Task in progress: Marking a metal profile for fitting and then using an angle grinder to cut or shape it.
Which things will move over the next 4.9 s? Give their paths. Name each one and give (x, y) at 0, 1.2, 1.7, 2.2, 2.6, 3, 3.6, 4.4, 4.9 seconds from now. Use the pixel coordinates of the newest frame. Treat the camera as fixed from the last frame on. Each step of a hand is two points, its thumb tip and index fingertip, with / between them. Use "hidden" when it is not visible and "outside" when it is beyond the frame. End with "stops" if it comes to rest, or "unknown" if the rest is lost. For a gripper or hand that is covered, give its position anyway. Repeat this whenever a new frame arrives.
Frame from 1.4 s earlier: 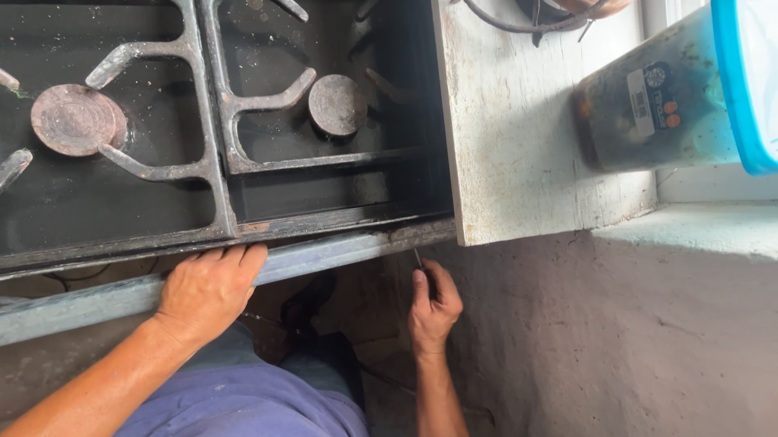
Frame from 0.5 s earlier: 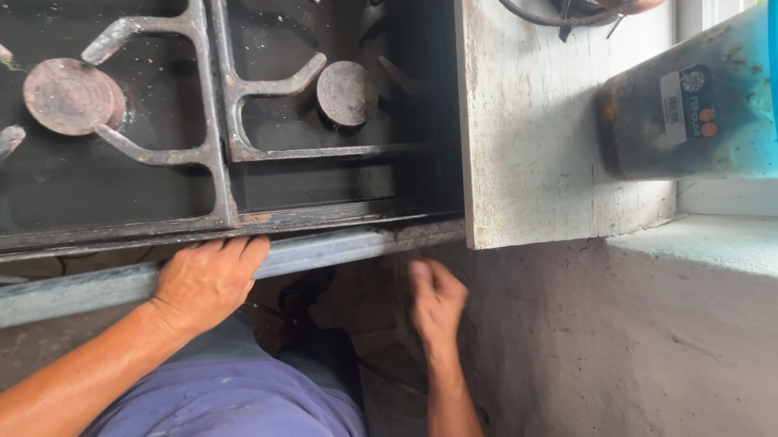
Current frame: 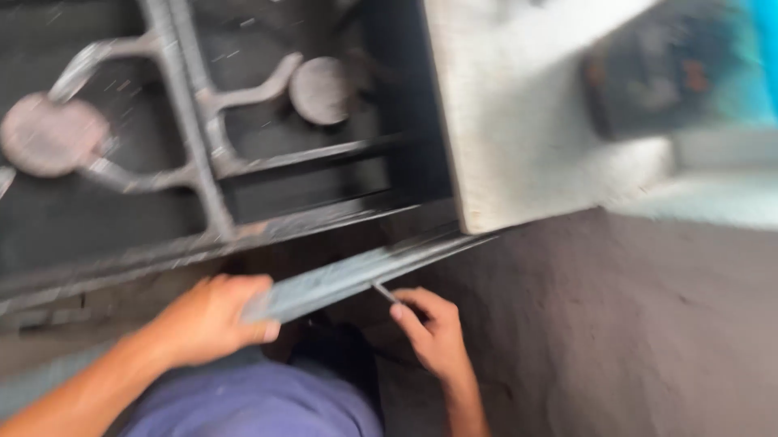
long galvanized metal profile: (274, 306) outside outside outside outside (26, 217) (50, 227) outside (12, 237)
small clear-handled screwdriver: (399, 302) (412, 416) (356, 404) (263, 383) (128, 354) (340, 182) (324, 161) (289, 102) (310, 100)
left hand: (275, 334)/(250, 315) outside/(305, 424) unknown
right hand: (394, 308)/(390, 302) (267, 299)/(273, 297) unknown

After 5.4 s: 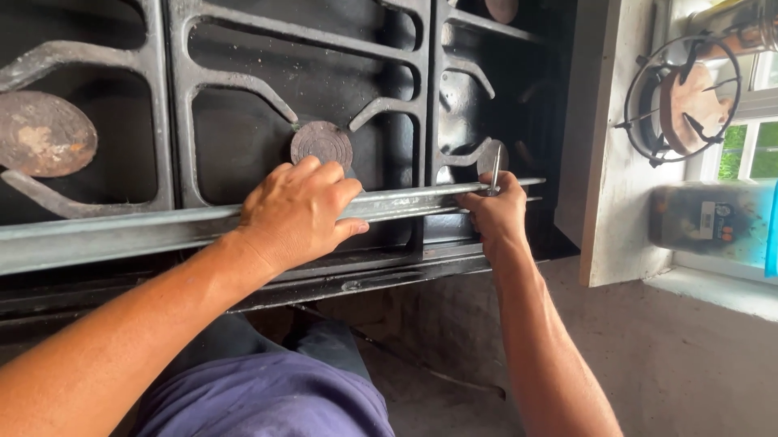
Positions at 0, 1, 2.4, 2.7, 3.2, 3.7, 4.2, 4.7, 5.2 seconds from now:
long galvanized metal profile: (225, 221) (260, 213) (274, 216) (270, 218) (262, 218) (269, 218) stops
small clear-handled screwdriver: (495, 174) (489, 169) (482, 214) (479, 213) (477, 211) (473, 211) (479, 205) (471, 204) (480, 208)
left hand: (360, 230)/(346, 199) (416, 214)/(423, 207) (426, 205)/(425, 207) (427, 204)/(424, 207) (427, 205)/(426, 207) (424, 206)/(424, 208) stops
right hand: (459, 196)/(479, 180) (453, 197)/(464, 184) (490, 228)/(486, 219) (486, 226)/(482, 217) (486, 224)/(486, 223) (482, 218)/(489, 233) (489, 211)/(485, 203) (487, 205)/(493, 219) (490, 216)/(482, 208)

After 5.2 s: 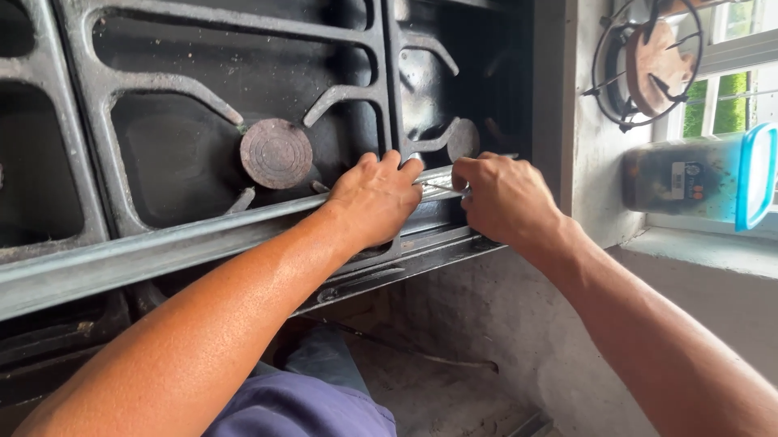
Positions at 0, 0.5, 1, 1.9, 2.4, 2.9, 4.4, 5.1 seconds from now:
long galvanized metal profile: (243, 228) (244, 234) (239, 238) (218, 244) (301, 233) (335, 328) (407, 310) (410, 314)
small clear-handled screwdriver: (459, 192) (453, 188) (451, 187) (460, 193) (467, 208) (477, 373) (478, 270) (470, 258)
left hand: (398, 198)/(403, 200) (398, 198)/(406, 198) (397, 199)/(400, 208) (388, 209)/(419, 187) (271, 261)/(310, 213) (224, 388)/(206, 346) (441, 280)/(451, 269) (443, 274)/(452, 263)
right hand: (471, 199)/(462, 192) (459, 189)/(462, 182) (464, 173)/(465, 180) (474, 201)/(471, 189) (482, 219)/(484, 217) (472, 371)/(485, 381) (480, 270)/(466, 273) (473, 257)/(461, 259)

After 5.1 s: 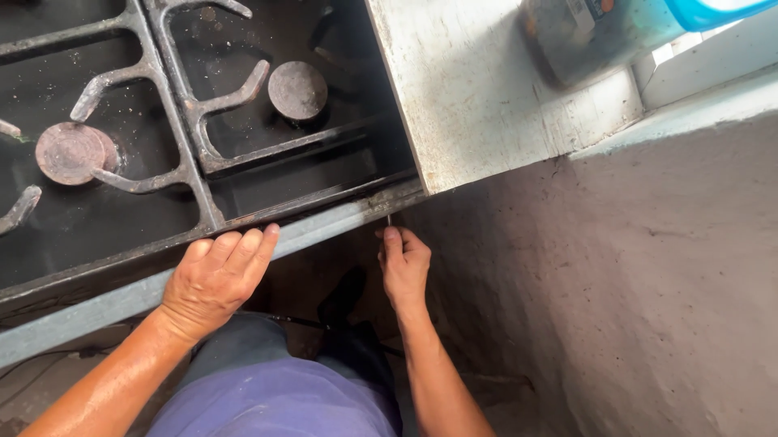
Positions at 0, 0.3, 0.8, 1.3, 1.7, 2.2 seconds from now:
long galvanized metal profile: (164, 289) (161, 276) (153, 268) (139, 285) (135, 280) (134, 272)
small clear-handled screwdriver: (390, 229) (399, 233) (403, 231) (400, 254) (406, 247) (400, 222)
right hand: (391, 226)/(379, 233) (391, 235)/(403, 225) (396, 225)/(393, 213) (396, 223)/(387, 224) (404, 223)/(392, 212) (393, 217)/(396, 209)

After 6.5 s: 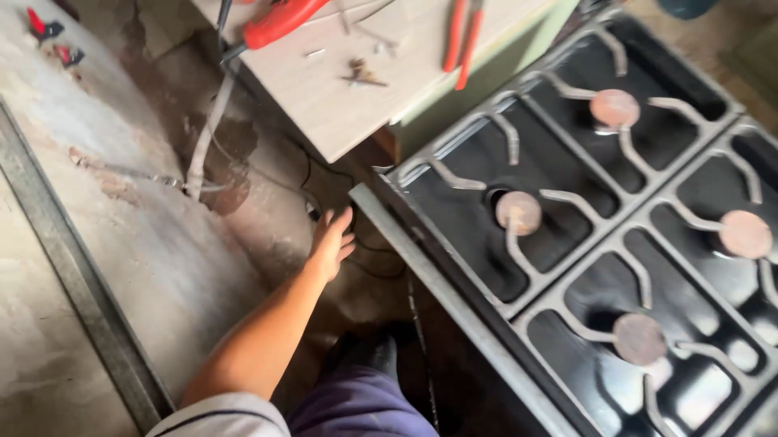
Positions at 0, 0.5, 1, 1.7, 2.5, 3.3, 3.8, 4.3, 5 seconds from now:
long galvanized metal profile: (480, 334) (493, 346) (512, 378) (482, 333) (478, 357) (502, 370) (512, 349) (364, 212) (364, 212)
small clear-handled screwdriver: hidden hidden outside (422, 398) (386, 340) (379, 305) (374, 349) (390, 223) (414, 35)
left hand: (350, 207)/(327, 212) (362, 177)/(355, 179) (368, 176)/(361, 172) (370, 190)/(367, 181) (367, 222)/(374, 218) (378, 225)/(368, 225) (368, 222)/(368, 226) (281, 197)/(283, 202) (235, 118)/(234, 94)

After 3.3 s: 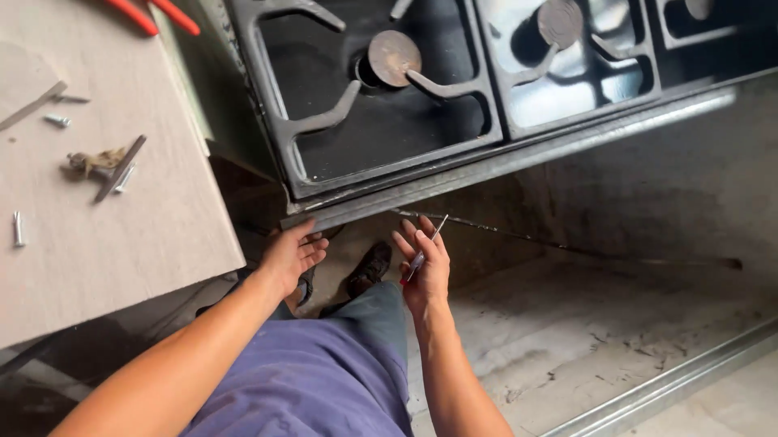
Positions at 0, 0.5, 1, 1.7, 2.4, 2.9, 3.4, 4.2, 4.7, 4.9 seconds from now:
long galvanized metal profile: (517, 160) (496, 140) (321, 239) stops
small clear-handled screwdriver: (421, 255) (450, 272) (341, 210) (46, 43) (24, 44) stops
dark drill power cord: (40, 362) (40, 362) (40, 362) (40, 362) outside outside outside outside outside outside
left hand: (316, 219)/(307, 228) (300, 226)/(302, 226) (250, 331)/(251, 327) (82, 368)/(31, 361) (71, 357)/(75, 364) outside (192, 395)/(179, 355) outside/(171, 421) outside outside/(192, 385)
right hand: (417, 232)/(422, 219) (442, 270)/(443, 251) unknown

